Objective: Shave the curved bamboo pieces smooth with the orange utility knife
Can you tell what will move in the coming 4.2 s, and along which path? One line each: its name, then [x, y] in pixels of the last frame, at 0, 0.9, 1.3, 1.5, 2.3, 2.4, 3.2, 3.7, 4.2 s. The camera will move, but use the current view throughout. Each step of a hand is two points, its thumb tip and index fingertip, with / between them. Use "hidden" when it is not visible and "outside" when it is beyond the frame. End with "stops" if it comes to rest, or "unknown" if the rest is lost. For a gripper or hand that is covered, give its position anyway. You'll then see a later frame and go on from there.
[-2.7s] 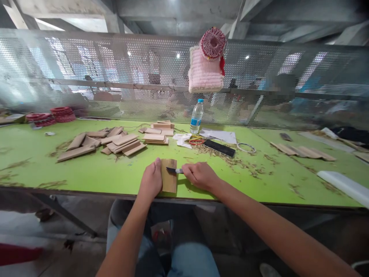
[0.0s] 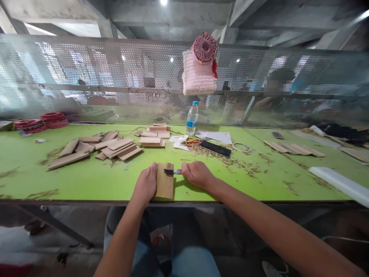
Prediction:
orange utility knife: [180, 172] [187, 160] [181, 170] [180, 172] [179, 171] [180, 169] [179, 171] [182, 166] [183, 164]
right hand: [182, 165]/[187, 173] [187, 161]/[189, 165] [182, 164]/[186, 173] [181, 165]/[185, 175] [180, 164]/[185, 174] [181, 163]/[186, 173] [181, 164]/[186, 173] [184, 160]/[187, 171] [184, 160]/[187, 169]

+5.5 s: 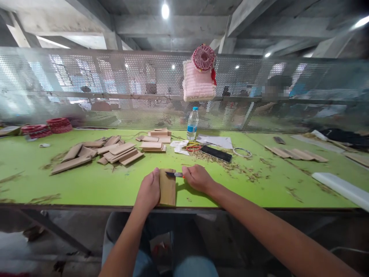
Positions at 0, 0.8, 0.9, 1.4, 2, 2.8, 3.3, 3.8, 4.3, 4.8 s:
orange utility knife: [182, 175] [188, 165] [188, 168] [183, 177] [182, 176] [180, 173] [181, 174] [185, 168] [182, 173] [185, 167]
right hand: [182, 168]/[187, 179] [189, 165]/[191, 171] [190, 164]/[191, 173] [185, 168]/[189, 178] [183, 169]/[187, 178] [182, 167]/[186, 176] [182, 167]/[185, 178] [189, 163]/[191, 172] [184, 167]/[187, 176] [188, 164]/[191, 171]

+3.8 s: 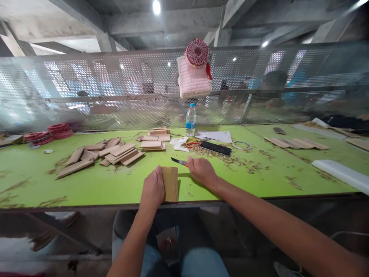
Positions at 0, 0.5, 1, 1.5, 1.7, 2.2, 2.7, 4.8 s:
curved bamboo piece: [170, 185] [171, 184] [172, 185] [171, 184] [171, 185] [169, 182] [168, 182] [163, 177]
orange utility knife: [186, 164] [183, 169] [185, 162] [184, 170] [184, 171] [184, 166] [188, 161] [195, 153]
left hand: [160, 167]/[162, 180] [160, 167]/[163, 180] [161, 167]/[164, 180] [160, 166]/[163, 181] [161, 166]/[163, 181] [159, 165]/[161, 180] [157, 165]/[160, 180] [156, 168]/[159, 168]
right hand: [189, 158]/[191, 167] [184, 163]/[188, 171] [188, 160]/[191, 166] [184, 163]/[189, 174] [184, 163]/[189, 172] [185, 159]/[189, 171] [191, 154]/[192, 166] [194, 157]/[189, 153]

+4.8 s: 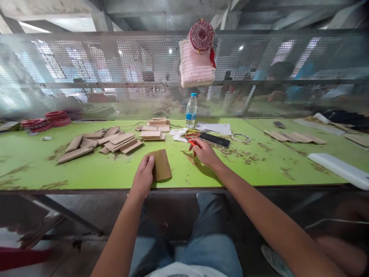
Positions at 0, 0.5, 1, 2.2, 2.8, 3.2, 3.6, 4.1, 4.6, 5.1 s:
curved bamboo piece: [161, 165] hidden hidden [168, 162] [166, 163] [166, 164] [166, 163] [166, 163] [166, 163] [168, 160]
orange utility knife: [194, 144] [187, 146] [186, 147] [187, 148] [186, 149] [186, 150] [186, 150] [184, 151] [192, 141] [198, 139]
right hand: [192, 147]/[187, 143] [188, 149]/[186, 153] [184, 149]/[191, 159] [185, 148]/[188, 155] [185, 148]/[189, 157] [184, 148]/[189, 158] [184, 148]/[190, 158] [183, 150]/[189, 159] [191, 140]/[195, 151] [200, 137]/[203, 150]

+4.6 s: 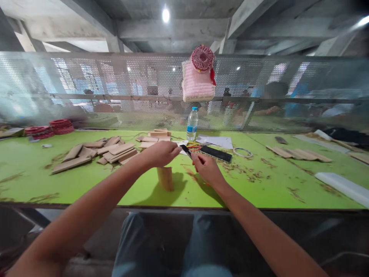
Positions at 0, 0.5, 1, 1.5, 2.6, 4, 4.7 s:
curved bamboo piece: [165, 178] [167, 175] [161, 174] [163, 166] [169, 163] stops
orange utility knife: [192, 155] [199, 154] [182, 168] [177, 166] [183, 165] [181, 166] [185, 160]
left hand: [182, 150]/[177, 160] [185, 158]/[179, 169] [178, 159]/[172, 162] [174, 158]/[174, 158] [185, 147]/[181, 164] [179, 155]/[179, 162] [180, 153]/[177, 161]
right hand: [192, 154]/[195, 166] [201, 152]/[204, 166] [178, 170]/[186, 173] [173, 168]/[182, 172] [178, 165]/[188, 171] [176, 163]/[176, 166] [179, 160]/[192, 170]

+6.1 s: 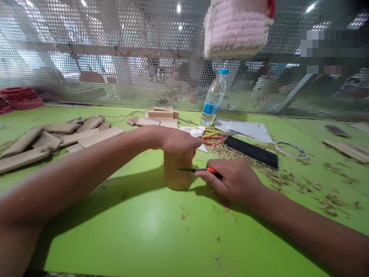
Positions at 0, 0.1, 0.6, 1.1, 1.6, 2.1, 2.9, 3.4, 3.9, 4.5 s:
orange utility knife: [207, 170] [206, 167] [209, 165] [207, 167] [201, 170] [201, 166] [199, 168] [203, 162] [198, 168] [195, 176]
left hand: [198, 149]/[194, 158] [199, 148]/[194, 159] [204, 150]/[195, 165] [195, 157]/[192, 166] [198, 152]/[191, 164] [194, 157]/[189, 165] [198, 153]/[191, 164] [191, 154]/[190, 162] [191, 156]/[189, 163] [195, 153]/[191, 162]
right hand: [196, 177]/[212, 180] [197, 172]/[214, 177] [199, 170]/[215, 176] [198, 174]/[214, 179] [197, 173]/[205, 175] [197, 169]/[207, 175] [193, 174]/[204, 177] [199, 167]/[207, 171] [194, 174]/[204, 174] [190, 178]/[203, 180]

